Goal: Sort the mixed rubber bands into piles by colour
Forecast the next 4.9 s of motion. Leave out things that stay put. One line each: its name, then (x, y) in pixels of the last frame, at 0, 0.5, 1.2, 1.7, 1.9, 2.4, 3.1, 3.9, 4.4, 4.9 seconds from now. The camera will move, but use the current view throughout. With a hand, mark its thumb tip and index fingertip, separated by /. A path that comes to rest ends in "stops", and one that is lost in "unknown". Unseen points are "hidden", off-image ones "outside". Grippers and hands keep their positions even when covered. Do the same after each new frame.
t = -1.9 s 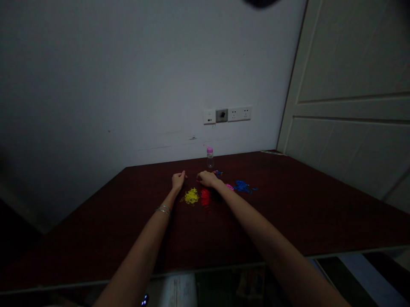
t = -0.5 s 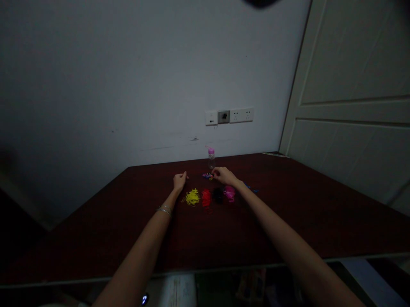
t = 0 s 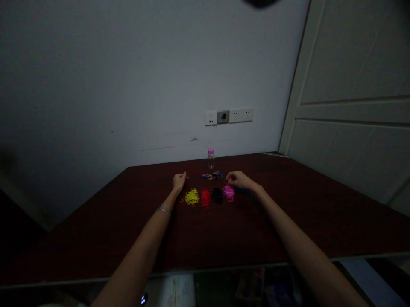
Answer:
pink rubber band: hidden hidden hidden (203, 176) (202, 175) (207, 168) (229, 190) hidden hidden hidden
left hand: (186, 172)/(188, 179) (187, 173)/(188, 178) (201, 177)/(202, 175) (202, 176)/(202, 176) (201, 174)/(201, 175) (206, 167)/(206, 168) (226, 192)/(229, 193) (191, 173)/(191, 178) (186, 173)/(187, 178) (186, 173)/(187, 179)
right hand: (232, 183)/(227, 182) (233, 184)/(229, 182) (234, 181)/(231, 180) (235, 181)/(231, 180) (235, 181)/(232, 180) (235, 180)/(232, 179) (237, 180)/(234, 179) (237, 181)/(234, 180) (232, 177)/(229, 176) (223, 176)/(224, 176)

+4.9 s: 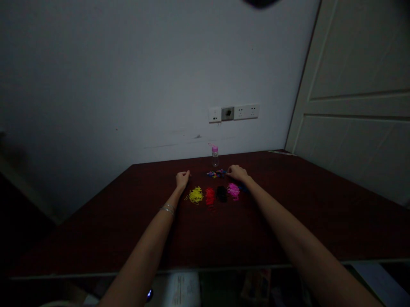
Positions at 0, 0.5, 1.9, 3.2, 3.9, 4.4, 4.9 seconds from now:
yellow rubber band: hidden (227, 174) (198, 189) hidden hidden hidden hidden
yellow rubber band: hidden hidden hidden hidden (217, 175) (212, 173) (200, 179)
left hand: (189, 171)/(191, 176) (189, 171)/(191, 177) (189, 171)/(191, 176) (205, 176)/(206, 173) (214, 177)/(215, 176) (210, 172)/(211, 171) (196, 179)/(198, 179)
right hand: (227, 174)/(229, 174) (228, 173)/(228, 174) (201, 191)/(200, 191) (251, 175)/(248, 175) stops

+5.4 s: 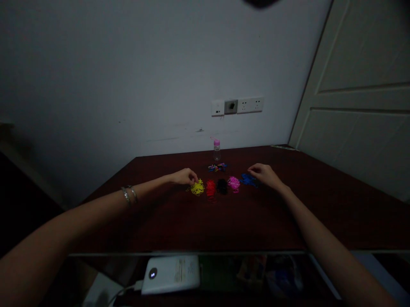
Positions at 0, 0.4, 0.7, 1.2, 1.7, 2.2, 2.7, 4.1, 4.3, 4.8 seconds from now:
yellow rubber band: hidden hidden hidden hidden hidden hidden (215, 167) (222, 161) (213, 169) (196, 181)
left hand: (192, 184)/(198, 184) (189, 170)/(193, 170) (188, 170)/(190, 169) stops
right hand: (250, 171)/(248, 171) (250, 172)/(247, 172) (249, 172)/(247, 172) (238, 171)/(236, 171) (221, 169)/(217, 169) (218, 170)/(214, 169) (217, 170)/(214, 169) (224, 162)/(226, 160) (214, 171)/(215, 169) (200, 182)/(196, 180)

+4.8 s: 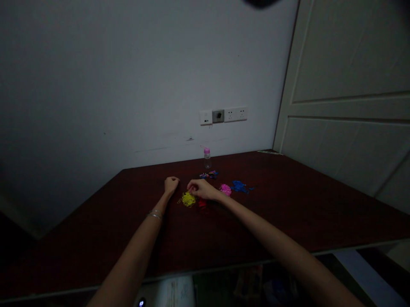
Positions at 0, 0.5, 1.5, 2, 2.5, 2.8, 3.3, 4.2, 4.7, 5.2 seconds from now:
blue rubber band: hidden hidden (200, 176) (207, 174) (232, 182) (237, 183) hidden hidden hidden hidden
left hand: (177, 181)/(180, 180) (179, 181)/(181, 181) (199, 180)/(200, 180) (205, 173)/(207, 173) (229, 181)/(232, 182) (235, 182)/(237, 182) (200, 173)/(202, 173) (184, 177)/(185, 177) stops
right hand: (192, 193)/(188, 191) (229, 170)/(227, 171) (238, 172)/(236, 173) (240, 170)/(238, 171) (245, 168)/(242, 168) (245, 169)/(242, 169) (234, 188)/(232, 185) (236, 181)/(236, 181) (223, 175)/(220, 175) (218, 178)/(217, 179)

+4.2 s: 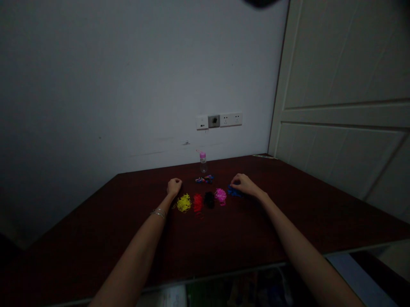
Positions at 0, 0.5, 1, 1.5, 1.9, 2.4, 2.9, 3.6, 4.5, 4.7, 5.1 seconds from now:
black rubber band: hidden hidden (213, 180) (212, 178) (211, 183) (211, 194) hidden hidden hidden hidden hidden
left hand: (181, 181)/(181, 182) (179, 181)/(180, 181) (180, 181)/(181, 182) (180, 182)/(182, 182) (180, 182)/(181, 182) (181, 182)/(183, 183) (196, 183)/(196, 181) (197, 182)/(197, 182) stops
right hand: (231, 186)/(231, 186) (219, 180)/(216, 180) (214, 183)/(213, 183) (214, 178)/(213, 179) (214, 183)/(212, 184) (215, 195)/(212, 196) (220, 191)/(217, 191) (223, 187)/(221, 188) (226, 185)/(223, 185) stops

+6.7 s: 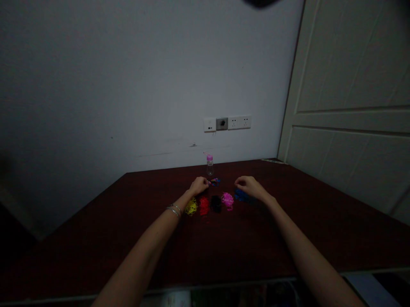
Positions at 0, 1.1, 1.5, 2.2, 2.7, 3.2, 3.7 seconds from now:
left hand: (207, 186)/(208, 187) (220, 181)/(222, 178) (202, 183)/(202, 183) stops

